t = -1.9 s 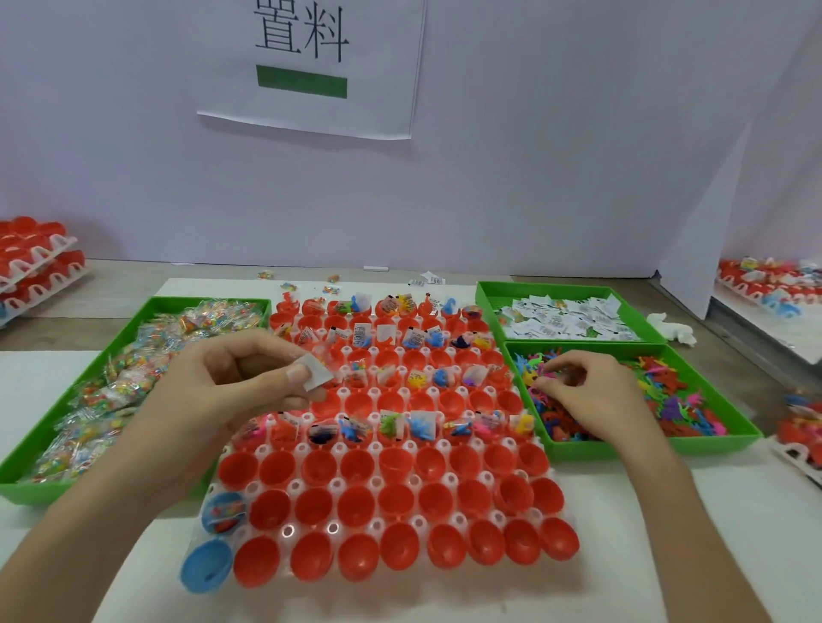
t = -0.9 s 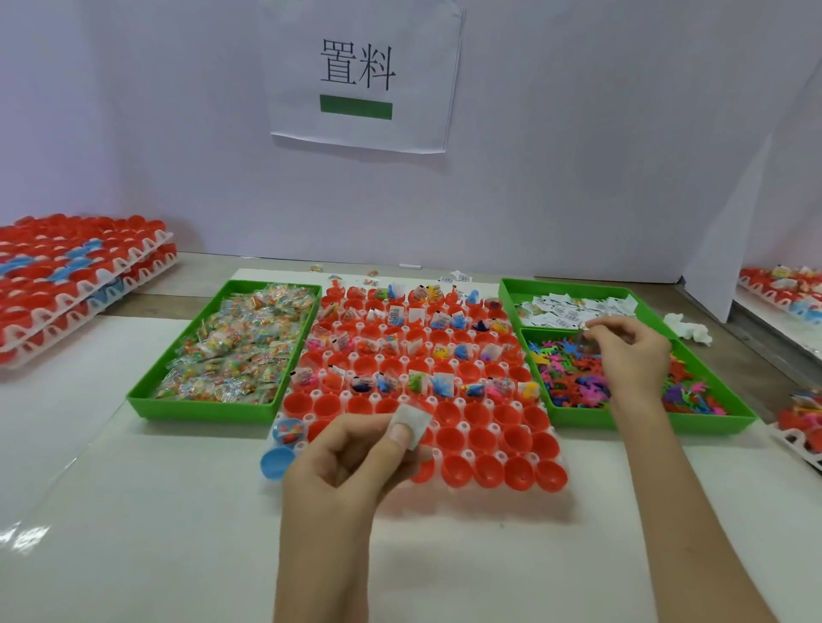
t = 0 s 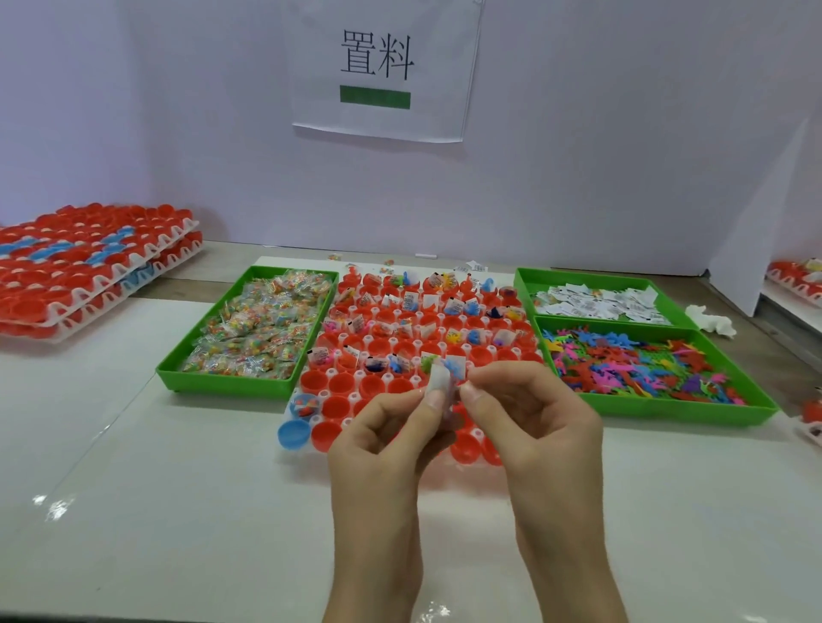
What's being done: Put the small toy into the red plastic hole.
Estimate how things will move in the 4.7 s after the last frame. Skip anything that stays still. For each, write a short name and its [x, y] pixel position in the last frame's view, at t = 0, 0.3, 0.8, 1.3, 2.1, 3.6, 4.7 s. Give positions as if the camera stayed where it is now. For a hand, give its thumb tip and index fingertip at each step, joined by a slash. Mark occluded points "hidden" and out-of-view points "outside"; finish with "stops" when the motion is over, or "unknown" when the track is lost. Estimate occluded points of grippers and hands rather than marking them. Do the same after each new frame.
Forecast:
white sachet with candy packet: [439, 382] [445, 389] [446, 386] [443, 393] [337, 392] [334, 406] [334, 406]
small dark red toy: [462, 385] [487, 382] [457, 399] [443, 399] [335, 399] hidden hidden
left hand: [447, 390]/[450, 386] [449, 403]/[444, 399] [456, 407]/[461, 392] [447, 411]/[443, 389] [241, 435]/[243, 426] [266, 311]/[278, 305] [295, 316]/[294, 317]
right hand: [461, 390]/[468, 375] [495, 374]/[509, 367] [462, 385]/[470, 374] [438, 404]/[446, 349] [329, 391]/[325, 388] [430, 337]/[428, 344] [569, 314]/[574, 303]

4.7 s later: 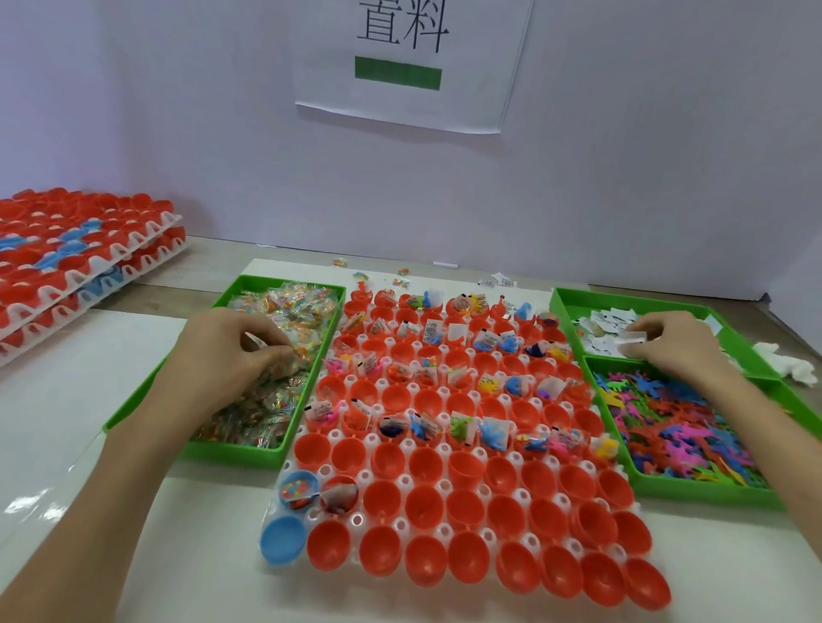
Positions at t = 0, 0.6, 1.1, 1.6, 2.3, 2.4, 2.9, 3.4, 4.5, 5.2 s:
white printed sachet: hidden [664, 318] [671, 321] [671, 421] outside outside outside outside outside outside
clear candy packet: hidden hidden [261, 333] [436, 399] outside hidden hidden hidden hidden hidden
left hand: [291, 350]/[290, 352] [283, 332]/[288, 335] [267, 336]/[254, 291] [423, 390]/[433, 342] outside outside [551, 607]/outside [538, 590]/outside [565, 573]/[622, 600] outside
right hand: [619, 350]/[625, 336] [659, 311]/[654, 317] [660, 322]/[657, 314] [674, 435]/[653, 372] outside outside [698, 439]/[699, 427] [688, 420]/[696, 428] outside outside

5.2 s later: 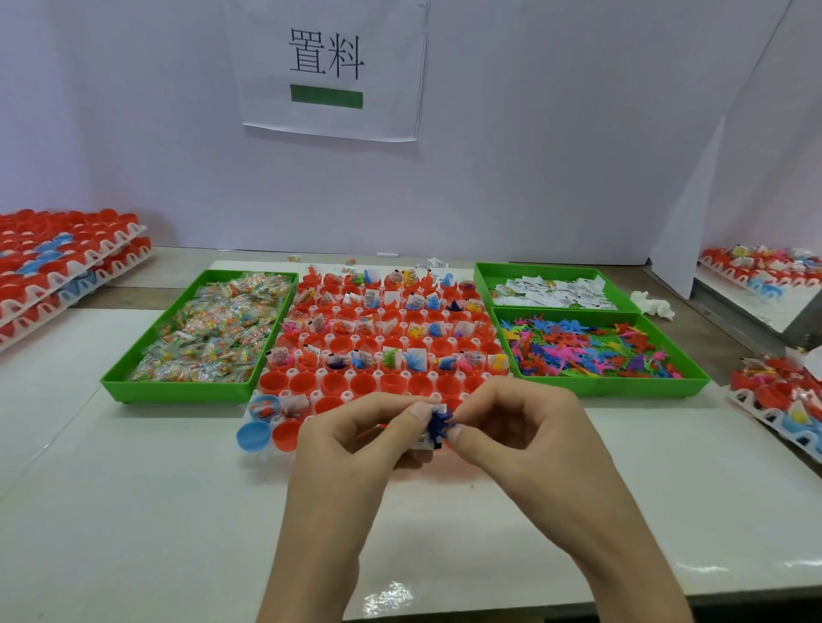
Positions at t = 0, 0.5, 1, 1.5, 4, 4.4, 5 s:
white printed sachet: [429, 430] [430, 427] [424, 392] [395, 404] hidden [404, 401] [415, 438]
dark blue toy dinosaur: [439, 425] [440, 416] [427, 442] [397, 443] hidden hidden [416, 435]
left hand: [430, 411]/[445, 402] [426, 405]/[442, 389] [408, 379]/[427, 369] [382, 398]/[404, 385] unknown
right hand: [438, 434]/[447, 435] [450, 417]/[436, 406] [411, 411]/[415, 399] [401, 440]/[384, 417] unknown

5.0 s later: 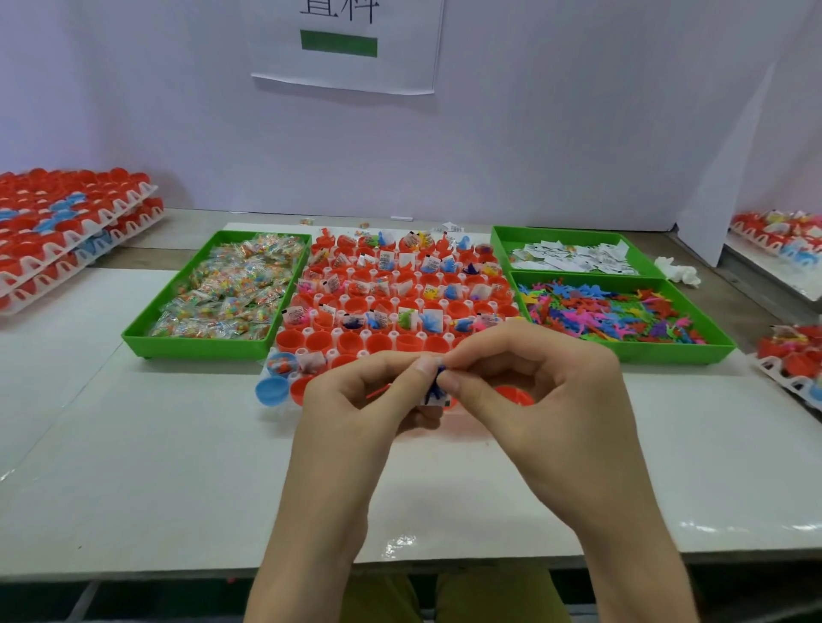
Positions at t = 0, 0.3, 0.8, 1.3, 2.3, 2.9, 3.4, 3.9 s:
white printed sachet: [435, 390] [436, 382] [400, 393] [350, 356] [342, 364] stops
dark blue toy dinosaur: [437, 387] [432, 387] [397, 398] [346, 358] [342, 368] stops
clear candy packet: hidden hidden hidden hidden hidden [244, 300] [330, 213] [448, 189]
left hand: [437, 366]/[455, 352] [440, 407]/[450, 366] [387, 409]/[369, 331] [329, 383]/[345, 374] [309, 373]/[332, 363] [254, 307]/[250, 293] [333, 224]/[335, 210] [437, 180]/[456, 174]
right hand: [440, 378]/[444, 363] [437, 390]/[442, 355] [387, 405]/[381, 393] [343, 357]/[337, 352] [332, 348]/[332, 347] [551, 227]/[543, 227] [542, 246]/[539, 245] [532, 270]/[535, 264]

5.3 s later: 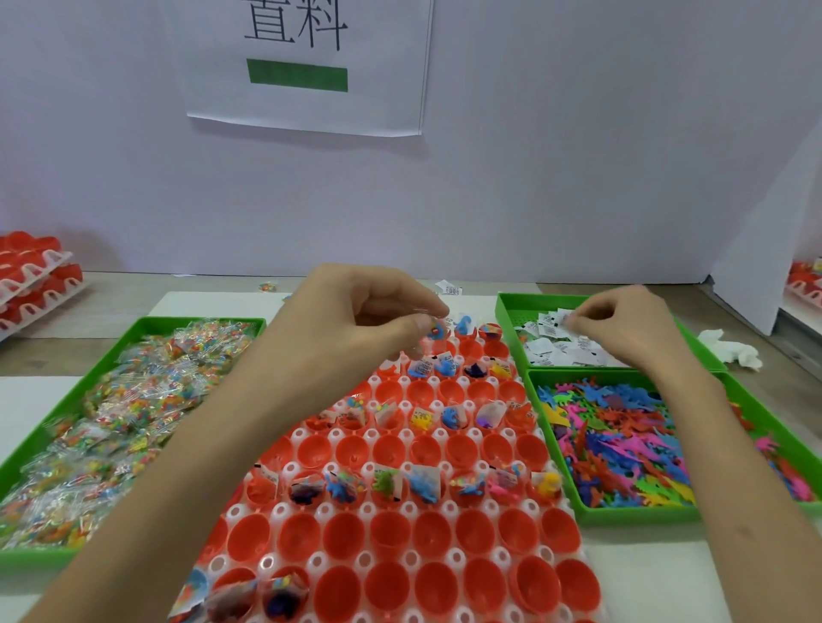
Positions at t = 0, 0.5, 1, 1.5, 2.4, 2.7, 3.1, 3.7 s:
clear candy packet: [435, 329] [438, 304] [437, 311] hidden hidden hidden hidden hidden
white printed sachet: [566, 321] [476, 275] [452, 312] [430, 275] [441, 295] [448, 303] [451, 311] [442, 293]
light green toy dinosaur: hidden hidden hidden hidden hidden [562, 403] [575, 361] [455, 274]
left hand: [427, 319]/[450, 315] [421, 296]/[432, 292] [427, 284]/[456, 297] [428, 277]/[438, 268] [429, 288]/[444, 286] [439, 294]/[452, 292] [443, 301]/[459, 295] [436, 276]/[445, 274]
right hand: [558, 317]/[564, 325] [486, 285]/[487, 276] [444, 315]/[456, 291] [427, 280]/[445, 272] [577, 396]/[564, 392] [564, 406]/[562, 405] [571, 349]/[576, 365] [465, 292]/[473, 292]

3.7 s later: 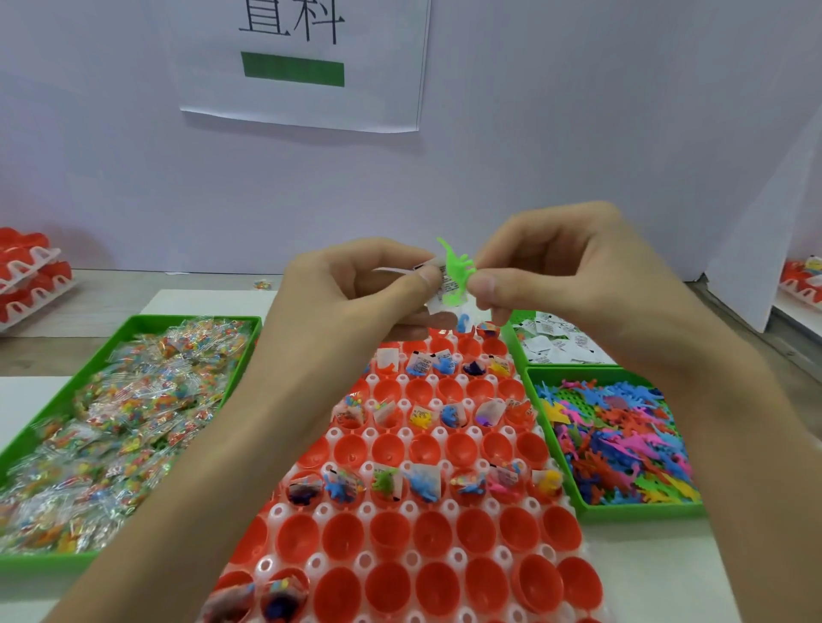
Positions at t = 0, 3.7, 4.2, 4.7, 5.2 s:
white printed sachet: [443, 289] [338, 594] stops
light green toy dinosaur: [457, 270] [338, 608] stops
left hand: [437, 272]/[446, 270] [219, 332]/[225, 318] [193, 383]/[204, 350] [209, 387]/[206, 374] [209, 377]/[209, 356]
right hand: [467, 288]/[475, 288] [329, 593]/[289, 575] [424, 338]/[410, 330] [562, 344]/[557, 331] [565, 334]/[568, 326]

